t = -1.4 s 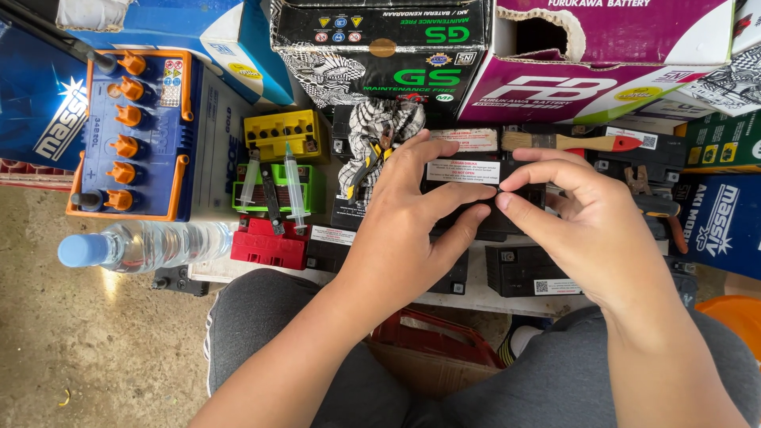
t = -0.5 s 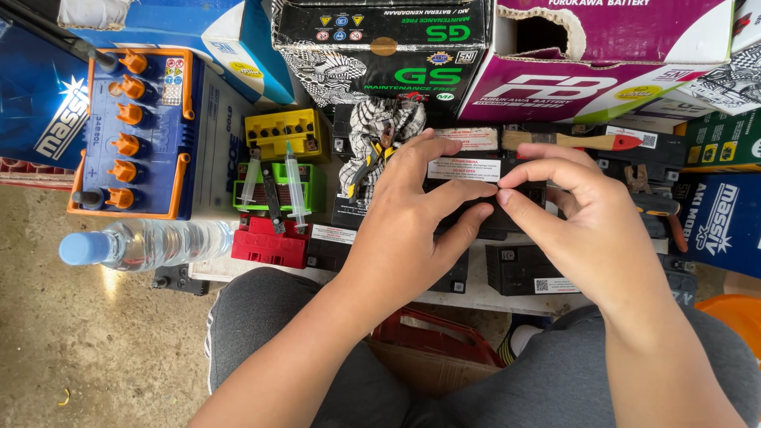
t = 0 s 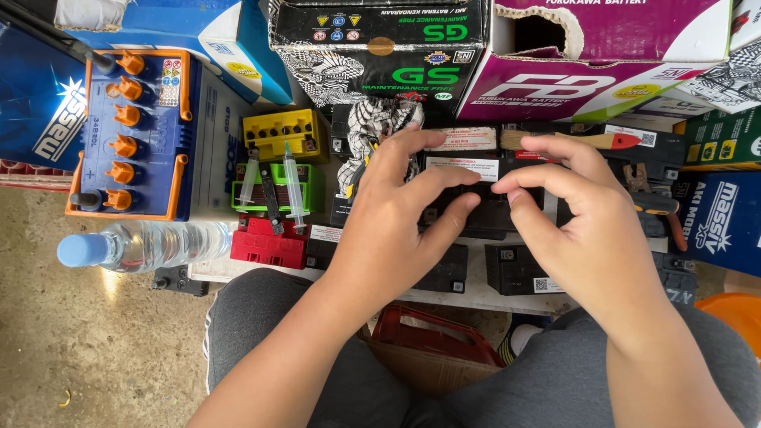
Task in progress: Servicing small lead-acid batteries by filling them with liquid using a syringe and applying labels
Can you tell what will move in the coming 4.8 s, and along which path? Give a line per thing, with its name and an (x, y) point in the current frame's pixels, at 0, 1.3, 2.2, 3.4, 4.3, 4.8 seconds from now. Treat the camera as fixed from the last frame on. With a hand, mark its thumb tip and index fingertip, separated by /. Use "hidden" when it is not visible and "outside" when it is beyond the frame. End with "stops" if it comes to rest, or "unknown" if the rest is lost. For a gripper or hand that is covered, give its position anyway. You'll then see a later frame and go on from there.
left hand: (468, 198)/(470, 176) (364, 248)/(370, 241) (345, 260)/(352, 264) (492, 221)/(507, 211) (494, 204)/(516, 195) (502, 195)/(518, 184)
right hand: (517, 194)/(498, 187) (529, 187)/(492, 190) (563, 164)/(546, 148) (506, 211)/(509, 210) (554, 192)/(548, 177) (552, 200)/(543, 181)

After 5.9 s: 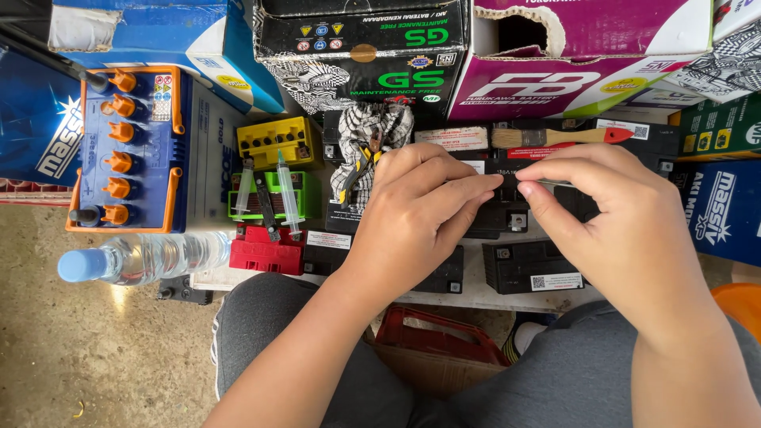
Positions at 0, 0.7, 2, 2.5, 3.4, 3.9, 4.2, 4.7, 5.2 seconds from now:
left hand: (487, 193)/(499, 180) (491, 194)/(497, 184) (472, 188)/(488, 170) (460, 190)/(481, 180) (400, 151)/(418, 137) (360, 151)/(377, 137) (349, 158)/(366, 144) (294, 164)/(310, 148) (250, 192)/(255, 168)
right hand: (531, 185)/(523, 175) (535, 201)/(525, 191) (555, 189)/(518, 181) (531, 197)/(494, 189) (506, 193)/(498, 182) (524, 196)/(497, 182) (524, 196)/(499, 191) (527, 203)/(493, 194) (525, 200)/(493, 194)

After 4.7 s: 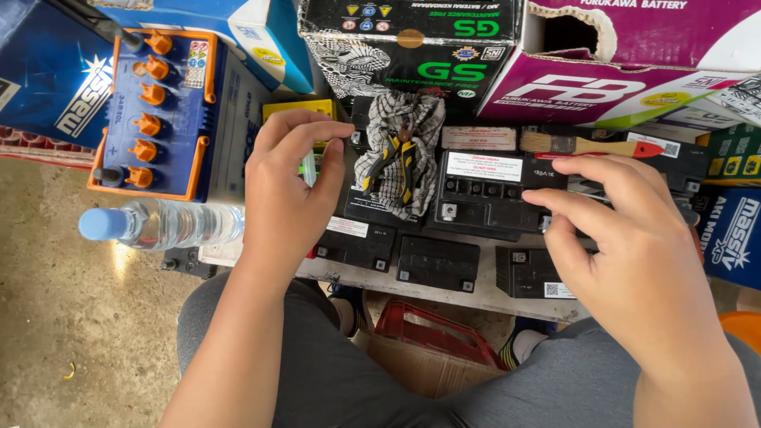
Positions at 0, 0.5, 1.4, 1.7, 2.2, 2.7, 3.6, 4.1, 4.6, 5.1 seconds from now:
black battery cover strip: hidden hidden (270, 155) (275, 136) (528, 194) (521, 188) stops
left hand: (331, 144)/(350, 129) (279, 169)/(287, 144) (267, 199)/(268, 159) (238, 170)/(251, 130) (479, 196)/(512, 175) (469, 177)/(477, 128) (467, 175)/(458, 120) (471, 176)/(471, 131) (474, 176)/(478, 157) (470, 173)/(475, 141)
right hand: (564, 207)/(530, 194) (562, 204)/(530, 194) (592, 182)/(581, 152) (599, 177)/(599, 145) (564, 206)/(564, 182) (565, 202)/(561, 185) (560, 202)/(560, 161) (564, 198)/(569, 150) (568, 201)/(573, 155) (563, 200)/(567, 156)

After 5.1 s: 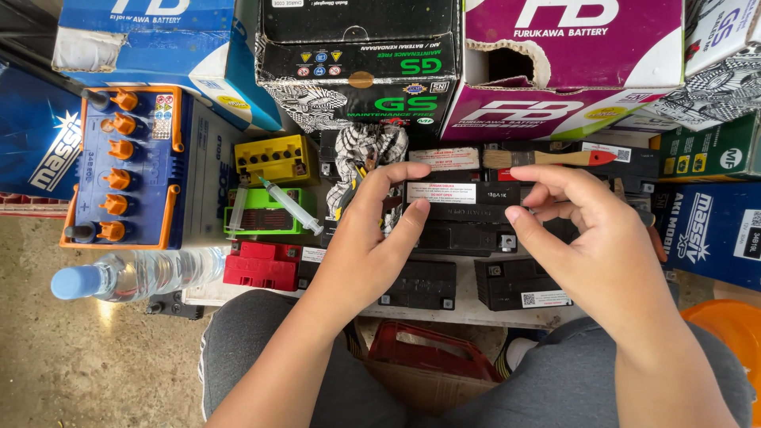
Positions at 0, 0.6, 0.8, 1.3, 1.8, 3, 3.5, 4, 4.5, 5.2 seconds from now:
left hand: (421, 202)/(425, 170) (419, 203)/(426, 173) (416, 204)/(422, 170) (405, 195)/(407, 166) (411, 202)/(417, 163) (414, 210)/(430, 171) (416, 210)/(434, 176) (418, 214)/(433, 168) (422, 214)/(436, 172) (416, 204)/(463, 170)
right hand: (514, 217)/(513, 175) (506, 217)/(512, 173) (510, 219)/(515, 172) (510, 218)/(522, 162) (506, 213)/(507, 154) (501, 208)/(491, 163) (503, 209)/(481, 177) (505, 207)/(490, 170) (508, 213)/(492, 174) (515, 211)/(494, 175)

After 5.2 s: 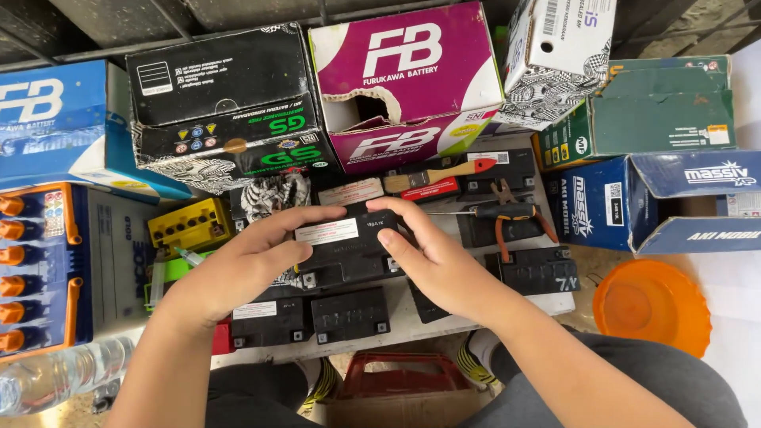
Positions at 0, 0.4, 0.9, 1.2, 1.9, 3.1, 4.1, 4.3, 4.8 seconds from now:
left hand: (296, 247)/(341, 206) (307, 241)/(344, 202) (312, 248)/(334, 209) (317, 245)/(336, 208) (318, 242)/(336, 207) (313, 244)/(340, 214) (272, 211)/(306, 191) (268, 201)/(302, 188) (291, 202)/(313, 194)
right hand: (387, 234)/(371, 204) (378, 232)/(361, 211) (377, 229)/(364, 205) (374, 230)/(362, 205) (374, 235)/(366, 197) (377, 238)/(365, 202) (351, 301)/(340, 199) (343, 299)/(322, 203) (349, 294)/(330, 207)

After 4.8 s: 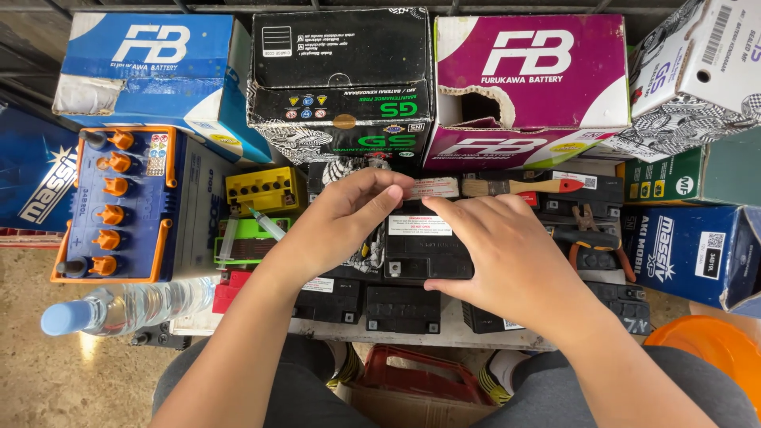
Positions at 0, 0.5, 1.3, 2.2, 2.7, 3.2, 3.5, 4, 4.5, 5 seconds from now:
black battery with white warning label: (435, 246) (492, 249) (536, 253) (525, 251) (527, 253) (529, 263) (538, 262) (530, 262) (521, 260) (517, 259)
black battery cover strip: (433, 244) (490, 246) (535, 252) (525, 250) (527, 253) (530, 259) (538, 261) (536, 258) (527, 258) (527, 257)
screwdriver with black and orange handle: (570, 235) hidden hidden hidden hidden hidden hidden (577, 229) (593, 224) (519, 186)
left hand: (399, 191)/(415, 187) (401, 196)/(413, 191) (429, 201)/(437, 194) (433, 216)/(440, 205) (446, 238)/(449, 209) (510, 292)/(537, 213) (513, 292)/(551, 225) (502, 287)/(529, 245) (498, 289)/(520, 234) (501, 295)/(519, 242)
right hand: (426, 292)/(427, 202) (481, 292)/(487, 210) (525, 289)/(538, 226) (516, 286)/(518, 222) (518, 289)/(520, 224) (519, 288)/(520, 230) (540, 293)/(542, 231) (611, 241)/(592, 220) (622, 244)/(612, 229) (543, 199)/(536, 173)

